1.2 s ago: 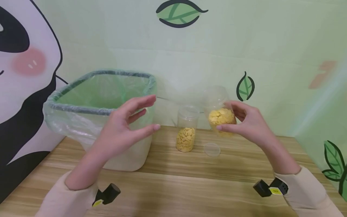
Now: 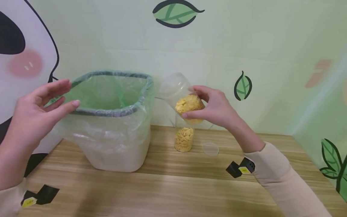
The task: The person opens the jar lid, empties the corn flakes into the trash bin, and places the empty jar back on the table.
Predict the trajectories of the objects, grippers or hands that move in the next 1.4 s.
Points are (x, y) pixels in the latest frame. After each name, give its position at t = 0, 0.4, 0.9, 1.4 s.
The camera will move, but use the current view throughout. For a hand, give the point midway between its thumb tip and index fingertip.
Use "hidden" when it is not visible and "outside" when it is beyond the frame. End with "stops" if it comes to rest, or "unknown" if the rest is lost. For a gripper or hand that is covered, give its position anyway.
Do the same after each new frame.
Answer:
clear plastic jar: (183, 99) (177, 97) (170, 95) (163, 91)
left hand: (80, 94) (58, 90) (57, 95) (61, 100)
right hand: (183, 103) (177, 102) (172, 98) (166, 94)

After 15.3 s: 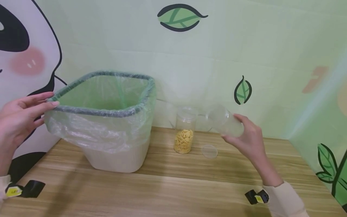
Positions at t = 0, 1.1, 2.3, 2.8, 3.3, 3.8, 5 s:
clear plastic jar: (224, 122) (234, 133) (230, 139) (230, 142) stops
right hand: (223, 125) (229, 135) (224, 138) (223, 140) (222, 142) stops

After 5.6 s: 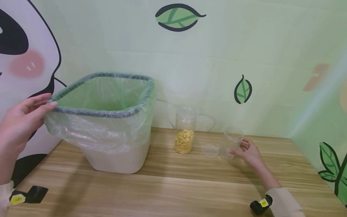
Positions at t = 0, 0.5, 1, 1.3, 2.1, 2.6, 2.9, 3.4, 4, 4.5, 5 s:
left hand: (61, 99) (57, 101) (56, 101) (59, 103) (85, 113) (106, 114) (121, 116) (146, 117) (173, 117) (182, 115) (184, 113)
right hand: (229, 141) (233, 139) (237, 136) (237, 136) (219, 144) (207, 146) (203, 146) (199, 144) (193, 141) (189, 140) (186, 138)

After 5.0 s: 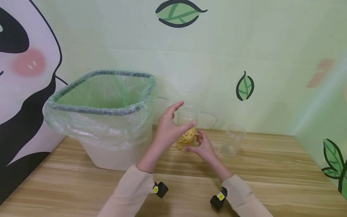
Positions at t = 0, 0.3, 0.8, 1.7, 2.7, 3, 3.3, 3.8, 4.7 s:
clear plastic jar of corn flakes with lid: (187, 128) (187, 128) (187, 128) (187, 128) (188, 127) (191, 127) (192, 130) (197, 137) (200, 146)
left hand: (186, 111) (184, 110) (184, 110) (185, 109) (185, 108) (185, 109) (186, 110) (186, 115) (187, 123)
right hand: (188, 135) (186, 134) (187, 131) (186, 130) (188, 129) (190, 131) (192, 134) (195, 139) (200, 148)

